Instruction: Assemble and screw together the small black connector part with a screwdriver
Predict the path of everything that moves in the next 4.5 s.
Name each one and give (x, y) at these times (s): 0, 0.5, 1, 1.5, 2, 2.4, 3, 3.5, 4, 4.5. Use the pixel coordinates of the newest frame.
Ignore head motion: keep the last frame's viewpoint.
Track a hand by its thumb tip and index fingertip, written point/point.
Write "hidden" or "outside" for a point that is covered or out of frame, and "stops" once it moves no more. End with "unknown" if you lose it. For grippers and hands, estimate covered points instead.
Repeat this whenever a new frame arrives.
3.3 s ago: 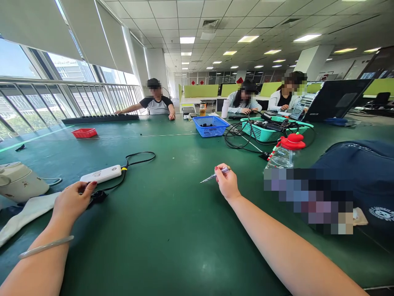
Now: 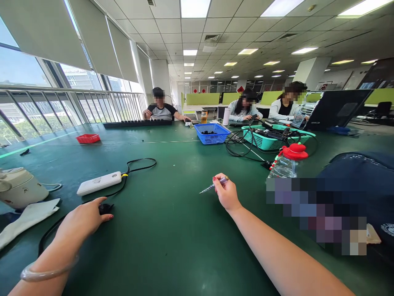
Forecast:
small silver screwdriver: (214, 185) (215, 185) (218, 190) (213, 193) (213, 190) (215, 186) (213, 187) (211, 188) (210, 191) (208, 191)
black connector housing: (127, 204) (153, 200) (197, 203) (195, 203) stops
right hand: (213, 177)/(215, 185) (214, 177)/(215, 183) (213, 180)/(216, 190) (212, 185)/(211, 191) (212, 181)/(213, 190) (214, 174)/(219, 186) (211, 177)/(218, 185) (214, 175)/(215, 183) (211, 176)/(214, 185) (206, 188)/(208, 191)

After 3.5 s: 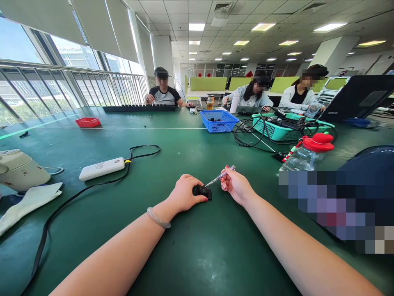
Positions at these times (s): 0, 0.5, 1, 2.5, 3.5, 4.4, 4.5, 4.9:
small silver screwdriver: (220, 177) (219, 181) (218, 180) (214, 179) (209, 183) (219, 174) (225, 174) (230, 173)
left hand: (206, 199)/(204, 189) (205, 198)/(204, 189) (204, 197)/(206, 183) (199, 193)/(206, 184) (202, 193)/(206, 187) (197, 185)/(205, 175) (191, 182)/(200, 172) (201, 185)/(203, 179)
right hand: (224, 163)/(223, 173) (221, 165)/(222, 175) (216, 177)/(218, 181) (217, 179)/(210, 171) (208, 185)/(204, 181) (220, 173)/(219, 166) (227, 172)/(227, 164) (233, 165)/(233, 159)

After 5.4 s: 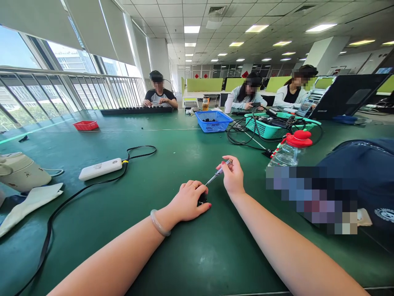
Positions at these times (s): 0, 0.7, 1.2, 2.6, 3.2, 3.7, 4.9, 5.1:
black connector housing: (202, 197) (121, 193) (102, 190) stops
flat black connector cover: hidden hidden hidden hidden (86, 196) (96, 182) hidden hidden
left hand: (210, 207)/(207, 197) (127, 192)/(126, 189) (99, 170)/(97, 174) (95, 183)/(94, 184) (90, 196)/(90, 190) (96, 183)/(100, 176) (109, 189)/(110, 183) (104, 192)/(106, 182)

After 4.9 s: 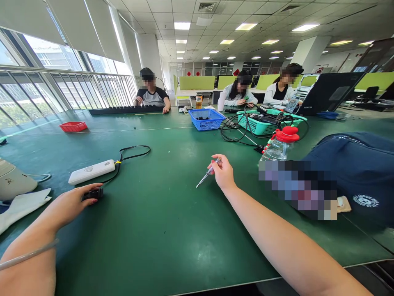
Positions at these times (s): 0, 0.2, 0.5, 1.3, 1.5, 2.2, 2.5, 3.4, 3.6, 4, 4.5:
small silver screwdriver: (209, 173) (208, 173) (199, 177) (208, 171) (207, 173) (206, 171) (208, 171) stops
black connector housing: (94, 194) (94, 196) (132, 184) (193, 187) stops
left hand: (102, 193)/(103, 186) (97, 196)/(98, 185) (135, 187)/(136, 173) (197, 195)/(197, 183) (197, 195)/(197, 183) (197, 195)/(198, 185) stops
right hand: (211, 160)/(212, 158) (211, 160)/(211, 158) (197, 176)/(195, 165) (203, 171)/(201, 164) (204, 171)/(203, 163) (204, 165)/(206, 161) (207, 164)/(210, 162) (211, 158)/(210, 148) (211, 156)/(214, 149) (212, 156)/(216, 153) (210, 159)/(214, 156)

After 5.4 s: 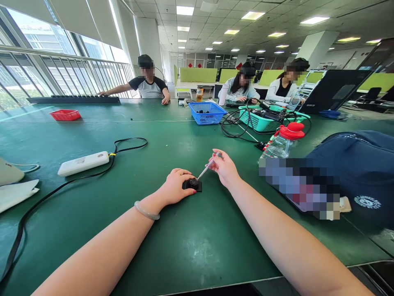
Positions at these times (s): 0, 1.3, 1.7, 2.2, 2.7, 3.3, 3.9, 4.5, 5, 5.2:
small silver screwdriver: (209, 165) (211, 172) (205, 168) (202, 168) (200, 169) (208, 162) (217, 164) stops
black connector housing: (192, 184) (192, 182) (191, 180) (192, 181) (191, 180) (192, 176) (193, 180) (196, 186) (194, 196) (162, 200)
small black insert with metal contacts: hidden (198, 193) (206, 201) (206, 201) (206, 201) (206, 201) (206, 201) (206, 201) (197, 202) hidden
left hand: (194, 192)/(196, 182) (193, 186)/(195, 177) (191, 187)/(193, 172) (190, 188)/(192, 174) (191, 187)/(192, 176) (190, 179)/(195, 169) (184, 171)/(178, 177) (205, 199)/(203, 180) (205, 207)/(199, 200) (169, 199)/(164, 197)
right hand: (210, 153)/(213, 151) (209, 156)/(210, 154) (205, 160)/(206, 155) (199, 169)/(196, 162) (199, 168)/(198, 160) (210, 155)/(212, 149) (222, 149)/(224, 149) stops

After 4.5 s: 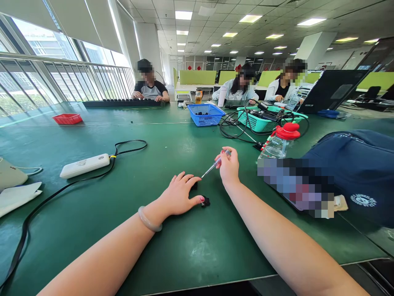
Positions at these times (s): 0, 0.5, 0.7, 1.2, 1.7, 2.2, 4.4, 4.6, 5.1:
black connector housing: (195, 186) (193, 196) (160, 200) (98, 188) (98, 188) (98, 188) (98, 188) (98, 188) (104, 185)
small black insert with metal contacts: (206, 201) (196, 202) hidden hidden hidden hidden hidden hidden hidden
flat black connector cover: hidden hidden hidden (97, 168) (83, 174) (90, 179) (81, 183) (93, 177) hidden
left hand: (203, 199)/(201, 181) (203, 206)/(197, 200) (167, 200)/(163, 198) (108, 164)/(99, 168) (96, 170)/(97, 167) (89, 180)/(99, 176) (90, 179)/(80, 178) (97, 176)/(89, 169) (110, 185)/(102, 178)
right hand: (221, 148)/(223, 150) (221, 148)/(223, 150) (219, 148)/(221, 150) (217, 150)/(219, 151) (214, 151)/(216, 152) stops

